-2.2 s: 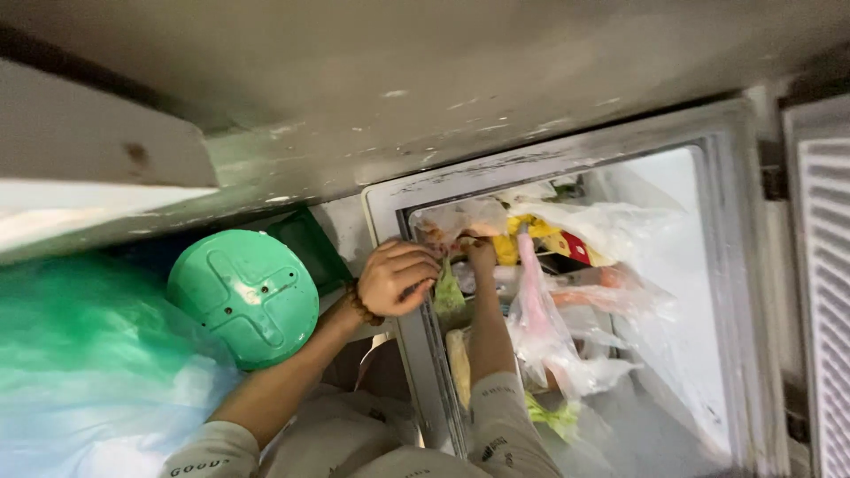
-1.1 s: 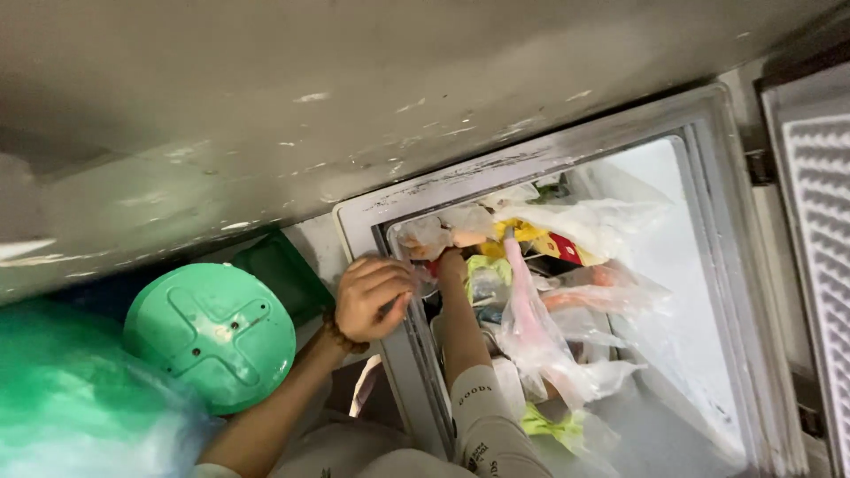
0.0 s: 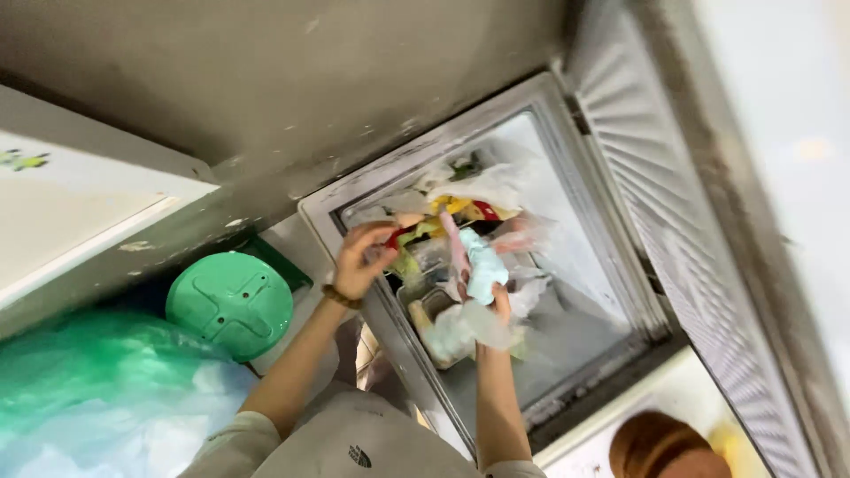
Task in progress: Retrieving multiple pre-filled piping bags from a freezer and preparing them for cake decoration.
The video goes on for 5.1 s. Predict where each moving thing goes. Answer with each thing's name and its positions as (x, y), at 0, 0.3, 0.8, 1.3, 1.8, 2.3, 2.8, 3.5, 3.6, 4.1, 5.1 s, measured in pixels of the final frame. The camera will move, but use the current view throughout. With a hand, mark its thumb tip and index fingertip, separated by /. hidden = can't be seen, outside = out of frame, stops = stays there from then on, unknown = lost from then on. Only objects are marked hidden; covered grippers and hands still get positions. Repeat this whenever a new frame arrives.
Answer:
light blue piping bag: (483, 266) (489, 310) (521, 445) outside outside outside outside outside stops
full lime green piping bag: (524, 351) (524, 351) (524, 351) (524, 351) (524, 351) (524, 351) (524, 351) (524, 351) (524, 351) (508, 316) (540, 380)
left hand: (398, 252)/(396, 233) (490, 345)/(491, 304) outside/(514, 439) outside outside outside (464, 335)/(445, 326) (520, 304)/(518, 293) (519, 304)/(518, 290) (514, 297)/(510, 293) (523, 324)/(523, 306)
right hand: (491, 284)/(489, 262) (505, 351)/(487, 322) outside outside outside outside outside (496, 396)/(501, 383) (498, 377)/(502, 365) (510, 336)/(503, 333) (552, 365)/(550, 361)

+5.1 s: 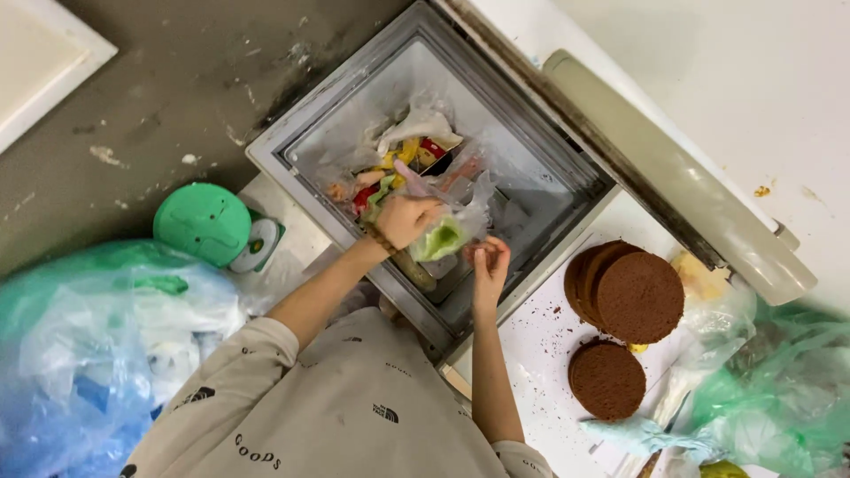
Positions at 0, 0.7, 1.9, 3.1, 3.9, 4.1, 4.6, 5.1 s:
full lime green piping bag: (441, 240) (396, 235) (275, 317) (286, 234) (307, 207) (323, 219) (355, 244) (422, 269)
nearly empty lime green piping bag: (376, 202) (376, 202) (376, 202) (447, 171) (459, 191) (464, 212) (451, 294) (475, 278)
left hand: (438, 217)/(437, 204) (353, 192)/(352, 197) (285, 268)/(279, 244) (279, 257)/(283, 229) (291, 249)/(292, 219) (290, 247)/(292, 214) (302, 256)/(307, 214) (361, 302)/(394, 261)
right hand: (477, 252)/(477, 251) (420, 255)/(418, 265) (376, 231)/(372, 228) (446, 191)/(464, 175) (447, 211)/(464, 185) (460, 206)/(472, 190) (581, 291)/(522, 321) (515, 267)/(484, 222)

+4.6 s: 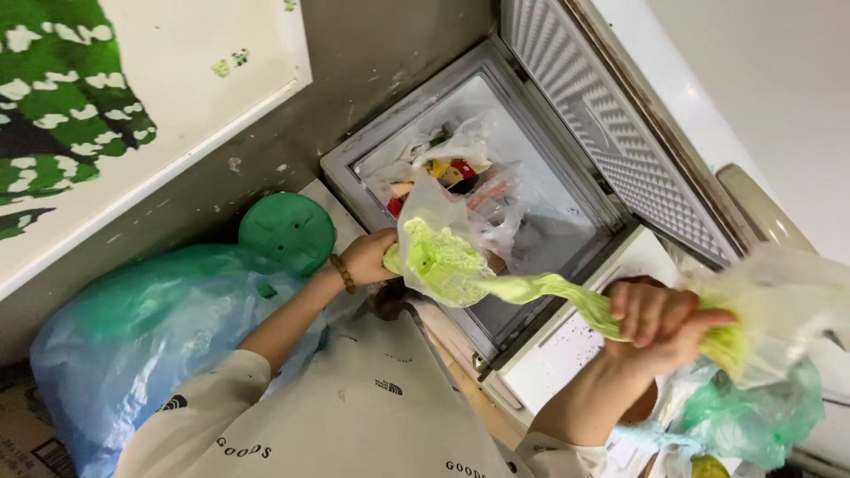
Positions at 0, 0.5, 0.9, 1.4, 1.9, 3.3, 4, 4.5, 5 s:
full lime green piping bag: (438, 263) (511, 292) (571, 334) (626, 430) (697, 467) outside (796, 473) (735, 432) (817, 432)
nearly empty lime green piping bag: (624, 319) (651, 303) (716, 322) (738, 361) outside outside outside outside (836, 439)
left hand: (406, 274)/(411, 236) (469, 318)/(497, 283) (555, 291)/(603, 315) (714, 406)/(715, 394) (787, 434)/(758, 425) outside (822, 418)/(794, 426) (736, 371)/(730, 371) outside
right hand: (729, 321)/(663, 341) (682, 300)/(639, 262) (747, 310)/(724, 252) (742, 375)/(728, 346) outside outside outside outside (797, 434)/(825, 420)

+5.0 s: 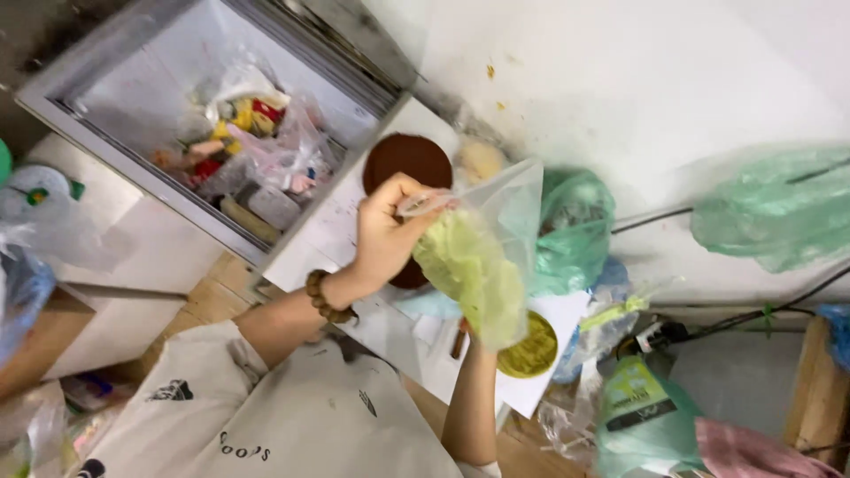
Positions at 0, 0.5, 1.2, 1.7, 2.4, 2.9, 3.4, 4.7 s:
full lime green piping bag: (471, 272) (365, 263) (298, 253) (297, 257) (330, 266) (382, 292) (322, 318) (344, 333)
left hand: (437, 207)/(429, 202) (359, 240)/(361, 175) (292, 210)/(294, 169) (295, 227)/(316, 174) (274, 251)/(307, 260) (267, 243)/(271, 231) (285, 385)/(327, 350) (294, 383)/(316, 357)
right hand: (495, 291)/(518, 271) (391, 272)/(404, 255) (351, 235)/(365, 217) (373, 214)/(355, 253) (450, 252)/(402, 279) (520, 347)/(468, 351) (353, 320)/(373, 278) (397, 330)/(414, 287)

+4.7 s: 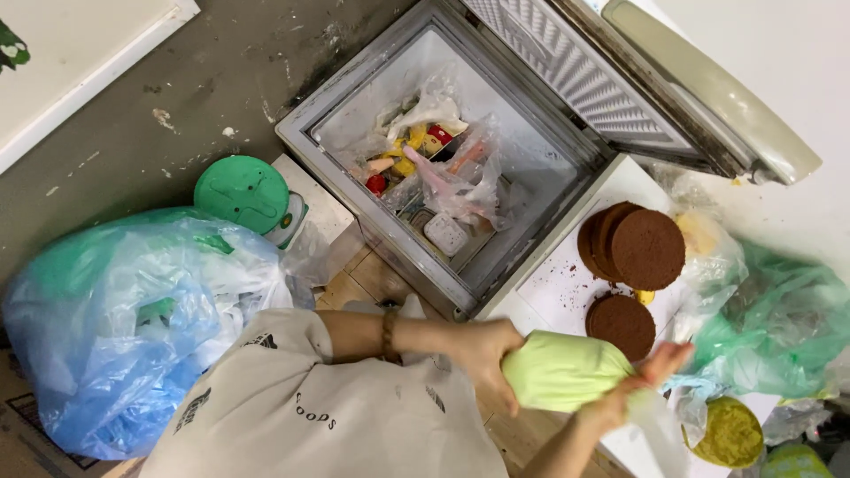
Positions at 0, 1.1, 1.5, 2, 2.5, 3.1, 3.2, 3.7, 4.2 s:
full lime green piping bag: (564, 370) (546, 326) (549, 320) (552, 322) (562, 339) (598, 320) (604, 322) (607, 322) (609, 304)
left hand: (508, 406)/(522, 381) (510, 372)/(543, 339) (511, 373)/(560, 325) (513, 377)/(555, 330) (504, 376)/(531, 347) (545, 347)/(572, 277) (556, 347)/(571, 287) (549, 303)/(564, 276) (581, 335)/(602, 254)
right hand: (640, 387)/(654, 342) (580, 348)/(599, 306) (582, 334)/(599, 294) (580, 321)/(595, 285) (620, 328)/(603, 301) (686, 307)/(651, 304) (674, 325)/(649, 277) (707, 294)/(657, 324) (690, 286)/(655, 277)

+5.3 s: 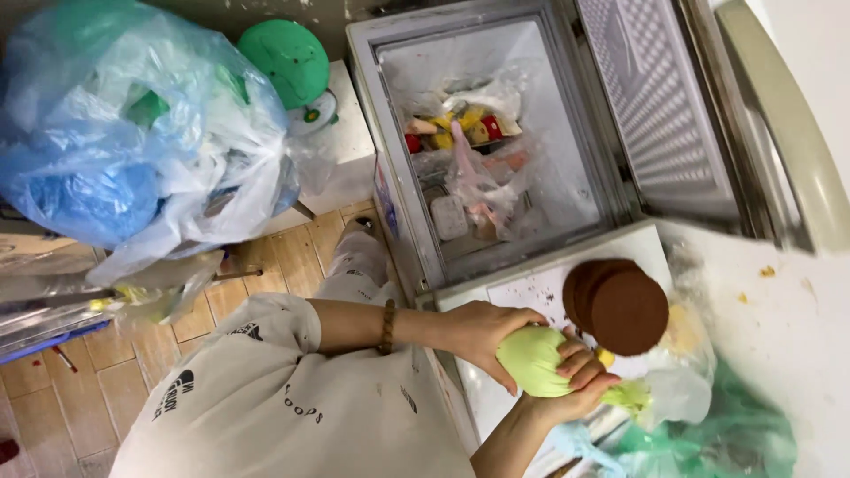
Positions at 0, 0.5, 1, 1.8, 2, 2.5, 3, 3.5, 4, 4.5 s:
full lime green piping bag: (535, 360) (466, 298) (481, 251) (494, 186) stops
peach piping bag: (422, 126) (422, 126) (422, 126) (422, 126) (435, 130) (463, 140) (452, 127) (422, 124) (434, 151) (435, 142)
green and orange piping bag: hidden hidden hidden hidden hidden (424, 98) (430, 68) stops
yellow piping bag: (454, 126) (454, 126) (454, 126) (454, 126) (454, 126) (454, 126) (454, 126) (454, 126) (454, 126) (446, 153)
left hand: (506, 398)/(540, 324) (433, 317)/(456, 295) (386, 224)/(381, 218) (376, 157)/(361, 112) (380, 149)/(367, 106) (379, 152)/(369, 117) (380, 156)/(372, 125) (379, 161)/(370, 128) (378, 159)/(370, 127) (376, 155)/(371, 123)
right hand: (621, 385)/(573, 386) (533, 325)/(499, 328) (538, 287)/(518, 273) (409, 159)/(415, 138) (406, 153)/(404, 134) (497, 143)/(492, 145) (432, 154)/(441, 150) (434, 150)/(437, 143) (421, 183)/(422, 185) (420, 168)/(422, 165)

